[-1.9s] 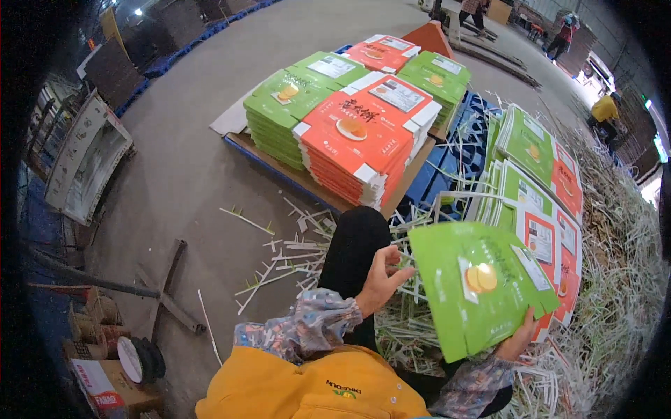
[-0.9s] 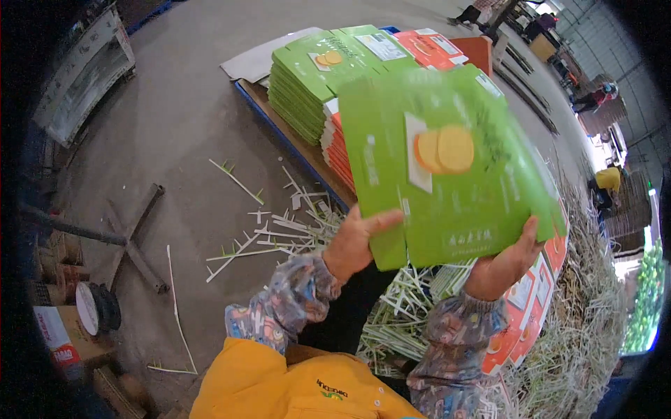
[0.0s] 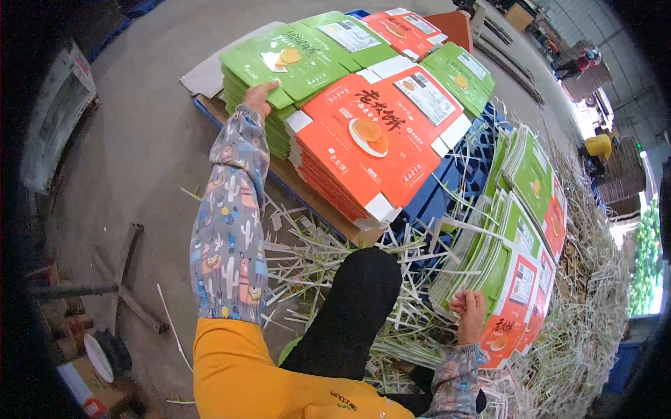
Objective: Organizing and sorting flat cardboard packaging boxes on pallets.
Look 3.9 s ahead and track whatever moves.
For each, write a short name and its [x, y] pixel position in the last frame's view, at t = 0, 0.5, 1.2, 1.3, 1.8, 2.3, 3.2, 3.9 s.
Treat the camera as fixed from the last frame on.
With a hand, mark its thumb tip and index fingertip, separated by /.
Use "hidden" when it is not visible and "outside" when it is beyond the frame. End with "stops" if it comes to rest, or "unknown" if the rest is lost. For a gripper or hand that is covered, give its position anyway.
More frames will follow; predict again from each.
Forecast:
bundle of green flat cartons: [306, 50] [320, 46] stops
bundle of red flat cartons: [512, 309] [513, 311] [506, 313] [504, 307] [490, 323] [479, 318] [502, 323] [500, 310]
long white cardboard trim strips: [477, 228] [492, 230] [493, 229] [491, 222] [488, 228] [481, 221] [497, 243] [496, 233]
left hand: [278, 81]/[273, 77] [283, 30]/[272, 24] [475, 336]/[473, 333] [470, 339]/[464, 335] [456, 341]/[454, 338] [455, 338]/[449, 337] [471, 341]/[470, 333] [462, 324]/[462, 314]
right hand: [471, 292]/[465, 294] [488, 351]/[486, 350] [477, 362]/[473, 351] [473, 356]/[468, 349] [459, 378]/[459, 369] [482, 390]/[478, 383] [476, 392]/[473, 387] [483, 378]/[481, 370]

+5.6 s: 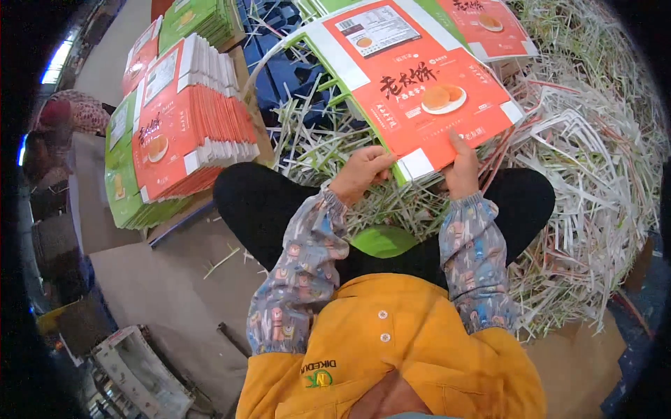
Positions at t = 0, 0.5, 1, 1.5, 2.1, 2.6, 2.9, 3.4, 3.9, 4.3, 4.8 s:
bundle of red flat cartons: [411, 68] [444, 77] [438, 76] [459, 77] [454, 79] [460, 85] [470, 112] [421, 83] [381, 91] [388, 97] [354, 110]
long white cardboard trim strips: [296, 35] [326, 48] [313, 39] [313, 62] [314, 52] [318, 38] [322, 26] [327, 11] [306, 13] [324, 18] [339, 18]
left hand: [394, 156]/[391, 168] [273, 161]/[267, 159] [388, 97]/[371, 97] [341, 102]/[335, 107] [356, 72]/[322, 47] [328, 65]/[326, 66] outside [351, 112]/[351, 114] [353, 145]/[353, 133] [364, 145]/[364, 135] [305, 152]/[313, 133]
right hand: [459, 129]/[451, 124] [504, 137]/[499, 129] [490, 137]/[488, 128] [524, 144]/[511, 136] [516, 146]/[514, 135] [528, 162]/[527, 146] [558, 193]/[550, 163] [453, 161]/[447, 151] [431, 118]/[432, 112] [444, 86]/[452, 93] [491, 82]/[495, 91]

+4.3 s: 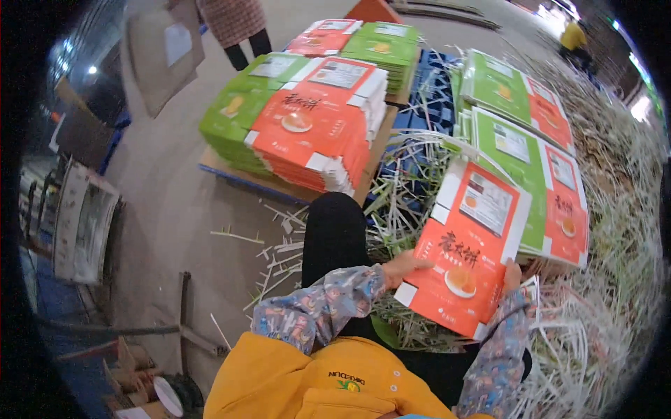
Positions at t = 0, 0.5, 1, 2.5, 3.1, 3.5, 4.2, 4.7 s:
bundle of red flat cartons: [471, 243] [453, 238] [375, 204] [367, 228] [365, 212] [301, 50] [312, 99] [331, 137]
long white cardboard trim strips: [467, 147] [478, 159] [586, 234] hidden hidden hidden hidden hidden
left hand: [432, 262]/[436, 255] [401, 238]/[412, 229] [270, 180]/[292, 157] [245, 242]/[222, 207] [252, 245]/[242, 224] [242, 133]/[235, 125] [288, 137]/[287, 138] [295, 116]/[277, 101]
right hand: [504, 257]/[505, 265] [538, 274]/[535, 282] [611, 299]/[614, 299] [520, 243]/[525, 234] [531, 222]/[540, 206] [538, 102]/[542, 88] [452, 236]/[453, 238] [473, 273]/[475, 275]

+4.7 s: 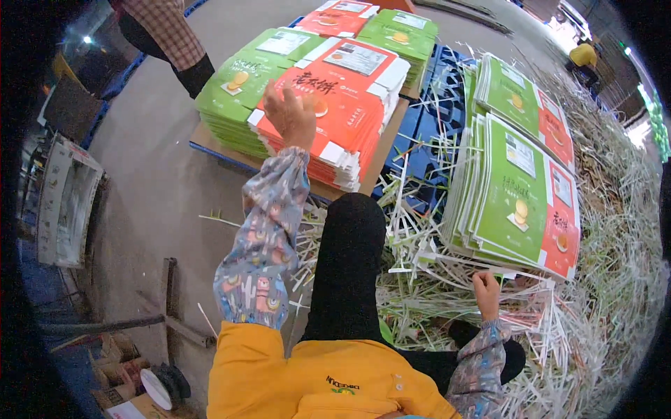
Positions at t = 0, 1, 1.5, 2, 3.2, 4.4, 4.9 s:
left hand: [305, 99]/[287, 80] [436, 237]/[437, 227] [431, 233]/[432, 221] [405, 253]/[405, 242] [471, 234]/[473, 231] [471, 233]/[473, 227] [471, 229]/[474, 225]
right hand: [477, 278]/[477, 279] [468, 295]/[471, 293] [480, 259]/[496, 246] [467, 276]/[469, 275] [504, 249]/[501, 253] [499, 239]/[496, 240] [497, 239]/[494, 238]

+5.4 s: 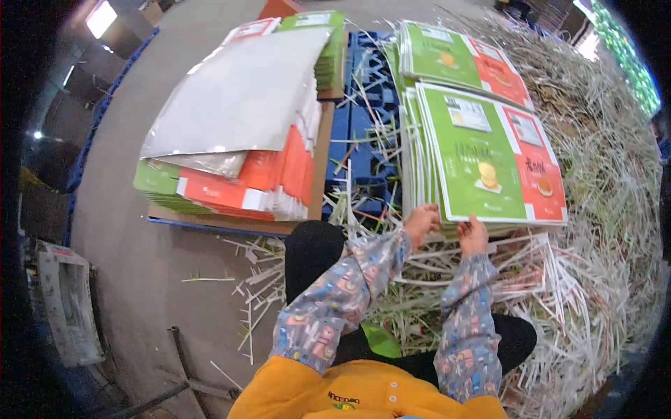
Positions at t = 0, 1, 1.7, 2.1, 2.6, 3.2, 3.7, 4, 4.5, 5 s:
bundle of green and red printed sheets: [498, 152] [502, 180] [494, 200] [490, 203] [483, 195] [489, 202] stops
left hand: [437, 215]/[440, 209] [405, 174]/[407, 184] [407, 147]/[399, 141] [401, 162]/[378, 149] [425, 200]/[415, 196] [425, 206]/[414, 202] [413, 220]/[402, 211] [436, 261]/[434, 253] [441, 267]/[440, 260] [443, 272]/[440, 266]
right hand: [473, 214]/[470, 214] [482, 253]/[483, 242] [479, 286]/[469, 279] [479, 281]/[470, 275] [469, 274]/[460, 268] [466, 275]/[457, 268] [461, 278]/[454, 270] [454, 275]/[447, 266] [479, 281]/[472, 274] [479, 279]/[472, 273]

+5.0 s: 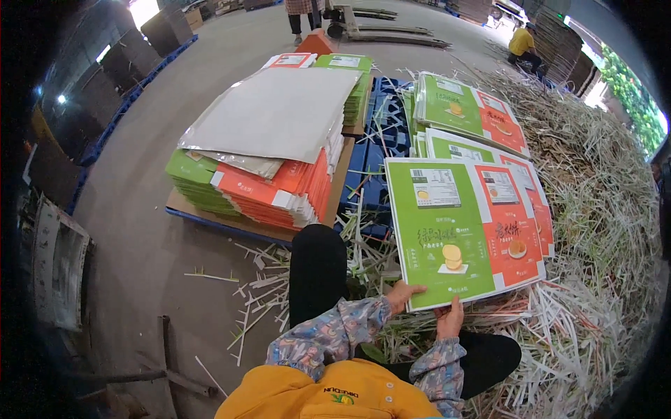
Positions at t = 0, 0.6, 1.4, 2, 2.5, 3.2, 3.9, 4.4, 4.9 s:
bundle of green and red printed sheets: [472, 223] [469, 224] [468, 221] [468, 225] [467, 237] [465, 228] [471, 221] [468, 217] [471, 228]
left hand: [426, 287]/[425, 283] [426, 287]/[425, 281] [429, 279]/[430, 273] [430, 286]/[432, 279] [424, 271]/[424, 260] [415, 272]/[414, 261] [422, 278]/[423, 272] [426, 277]/[428, 271] [426, 297]/[427, 297]
right hand: [460, 297]/[454, 292] [460, 295]/[454, 292] [465, 296]/[457, 286] [467, 299]/[458, 306] [463, 303]/[456, 313] [483, 270]/[480, 269] [496, 283]/[497, 280] [490, 295]/[486, 298] [453, 289]/[448, 284]

